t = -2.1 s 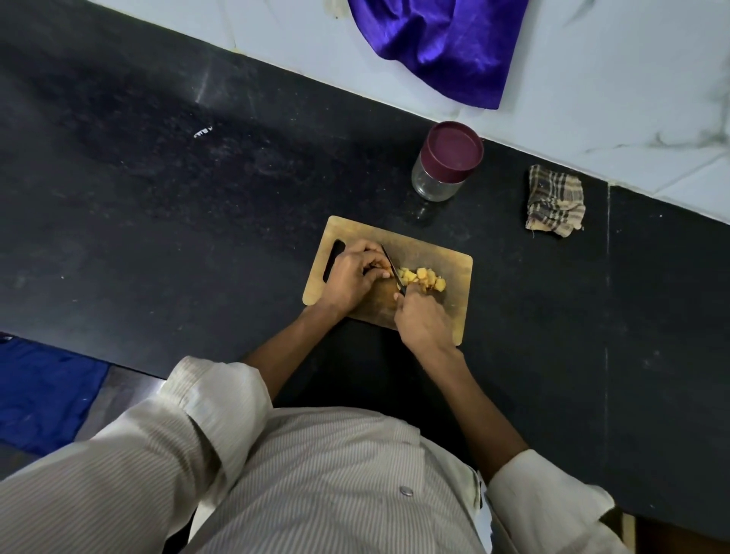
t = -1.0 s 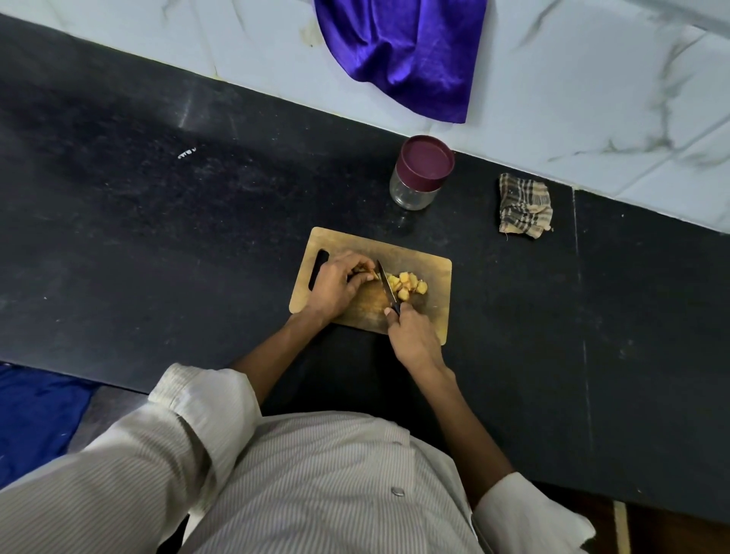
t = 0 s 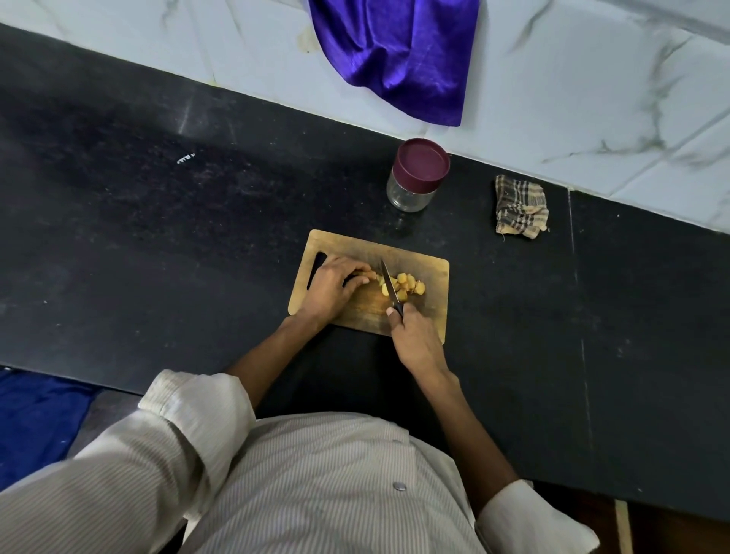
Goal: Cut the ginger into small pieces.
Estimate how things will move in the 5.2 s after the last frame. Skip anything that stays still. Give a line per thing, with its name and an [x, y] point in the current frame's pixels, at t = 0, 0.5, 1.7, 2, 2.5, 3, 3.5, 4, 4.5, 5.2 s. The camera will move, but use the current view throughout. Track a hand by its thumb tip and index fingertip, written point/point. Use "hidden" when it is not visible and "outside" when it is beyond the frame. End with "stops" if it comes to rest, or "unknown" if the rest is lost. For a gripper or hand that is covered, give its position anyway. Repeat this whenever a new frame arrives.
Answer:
small black-handled knife: [391, 290] [384, 292] [375, 294] [374, 292] [382, 284] [382, 288] [376, 293] [374, 290] [369, 279] [390, 290]
left hand: [365, 277]/[369, 268] [362, 287]/[364, 278] stops
right hand: [389, 306]/[392, 314] [383, 309]/[386, 318] [377, 313]/[384, 314] [375, 310]/[382, 311] [378, 299]/[385, 304] [380, 305]/[384, 312] [374, 310]/[380, 316] [376, 308]/[383, 311] [369, 296]/[376, 300] [387, 300]/[385, 307]

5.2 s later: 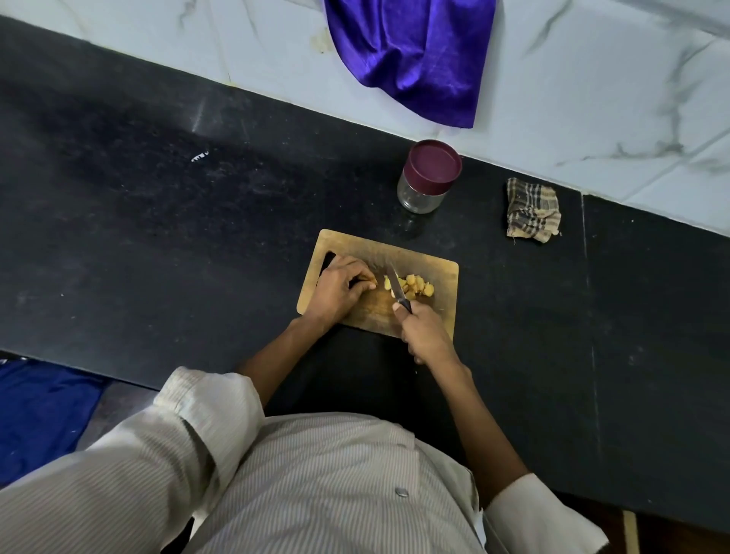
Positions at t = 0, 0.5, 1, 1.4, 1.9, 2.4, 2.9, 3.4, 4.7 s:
small black-handled knife: [398, 291] [395, 296] [393, 295] [387, 297] [385, 297] [383, 294] [376, 279] [390, 311] [384, 300]
right hand: [396, 301]/[393, 308] [393, 306]/[396, 323] [389, 305]/[387, 316] [385, 308]/[389, 319] [383, 310]/[389, 319] [384, 311]/[391, 317] [374, 293]/[382, 300] [387, 324]/[390, 337] [382, 315]/[385, 328]

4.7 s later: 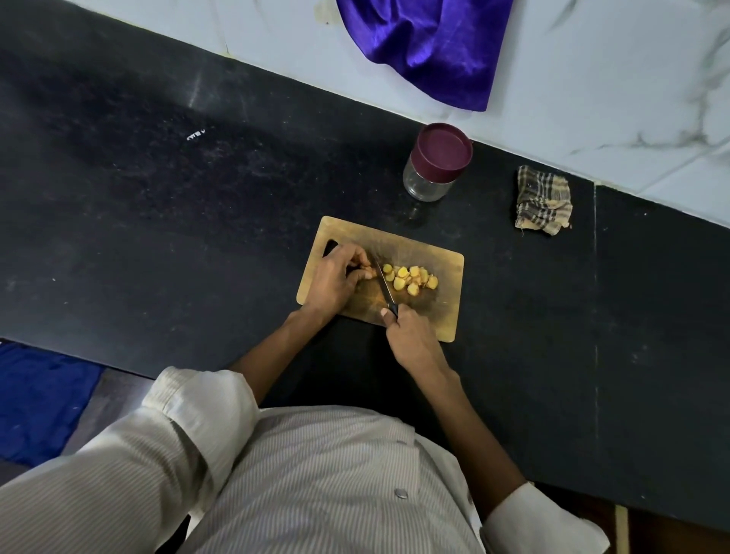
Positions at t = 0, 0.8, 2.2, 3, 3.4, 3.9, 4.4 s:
small black-handled knife: [387, 291] [382, 277] [393, 299] [385, 291] [384, 288] [378, 271] [388, 301]
left hand: [365, 272]/[365, 264] [367, 271]/[359, 267] [367, 274]/[370, 267] [368, 275]/[365, 273] [352, 275]/[357, 279] stops
right hand: [384, 307]/[387, 320] [380, 292]/[383, 302] [387, 312]/[387, 325] [381, 306]/[385, 318] [380, 304]/[385, 313] [374, 286]/[381, 295] [383, 313]/[385, 328]

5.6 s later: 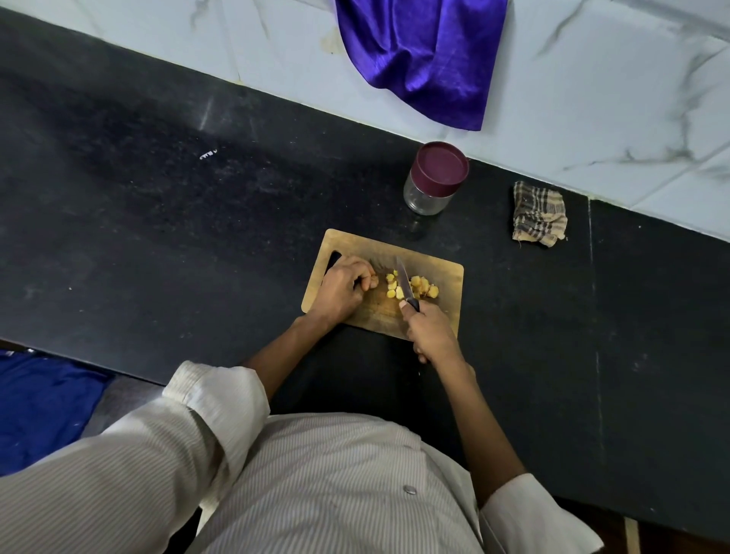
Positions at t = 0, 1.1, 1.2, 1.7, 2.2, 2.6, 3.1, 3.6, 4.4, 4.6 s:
small black-handled knife: [407, 288] [403, 286] [406, 285] [389, 292] [386, 296] [384, 294] [381, 287] [399, 294] [387, 296] [387, 297]
left hand: [359, 284]/[363, 290] [371, 283]/[386, 270] [372, 283]/[382, 262] [371, 284]/[375, 254] [368, 284]/[375, 265] [367, 282]/[366, 274] [368, 283]/[366, 276] [372, 283]/[375, 275] stops
right hand: [402, 300]/[400, 310] [398, 298]/[395, 312] [401, 299]/[396, 310] [385, 308]/[386, 318] [383, 311]/[386, 320] [381, 309]/[385, 319] [379, 303]/[385, 312] [392, 303]/[393, 314] [381, 310]/[381, 320] [382, 310]/[385, 324]

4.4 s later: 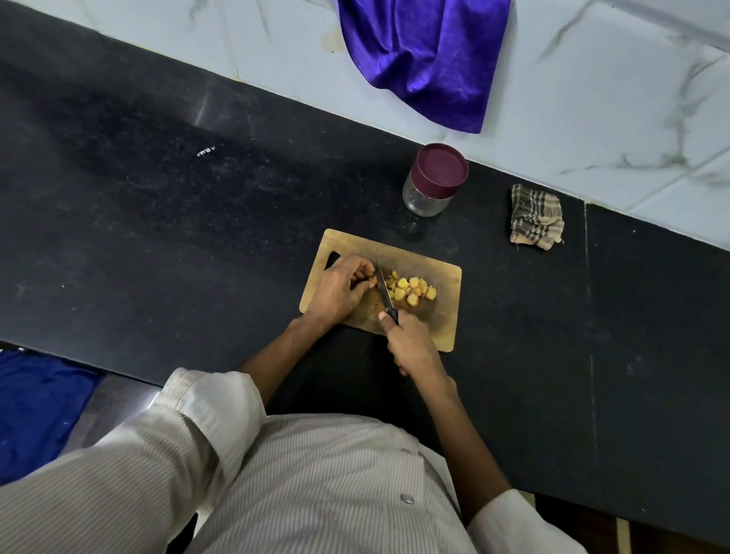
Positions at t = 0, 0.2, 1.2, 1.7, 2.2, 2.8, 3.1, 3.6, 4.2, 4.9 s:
small black-handled knife: [386, 297] [386, 298] [380, 292] [392, 297] [382, 301] [383, 298] [382, 298] [380, 297] [381, 310] [405, 313]
right hand: [379, 311]/[380, 322] [381, 312]/[383, 325] [378, 306]/[383, 317] [384, 308]/[385, 318] [375, 315]/[380, 327] [375, 311]/[377, 323] [378, 311]/[380, 323] [377, 313]/[378, 323] [376, 326]/[380, 339] [399, 327]/[399, 338]

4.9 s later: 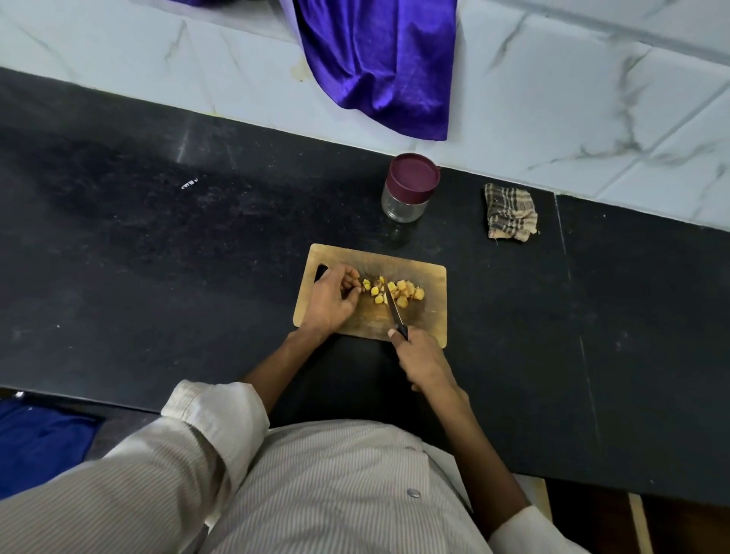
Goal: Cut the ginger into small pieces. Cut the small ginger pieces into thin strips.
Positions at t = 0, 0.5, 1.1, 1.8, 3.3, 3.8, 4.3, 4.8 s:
small black-handled knife: [396, 314] [423, 312] [446, 303] [414, 302] [382, 287] [392, 295] [381, 297] [397, 307]
pile of ginger slices: [394, 291] [394, 291] [394, 291] [388, 289] [359, 279] stops
left hand: [358, 289]/[358, 278] [359, 289]/[361, 278] [380, 332]/[392, 319] [379, 333]/[396, 310] [329, 318]/[350, 302] [333, 309]/[351, 291] [341, 303]/[354, 273] [355, 300]/[359, 289]
right hand: [391, 328]/[393, 340] [417, 322]/[414, 335] [445, 315]/[446, 306] [408, 315]/[416, 291] [379, 298]/[384, 271] [387, 311]/[394, 286] [377, 312]/[383, 286] [391, 322]/[398, 298]

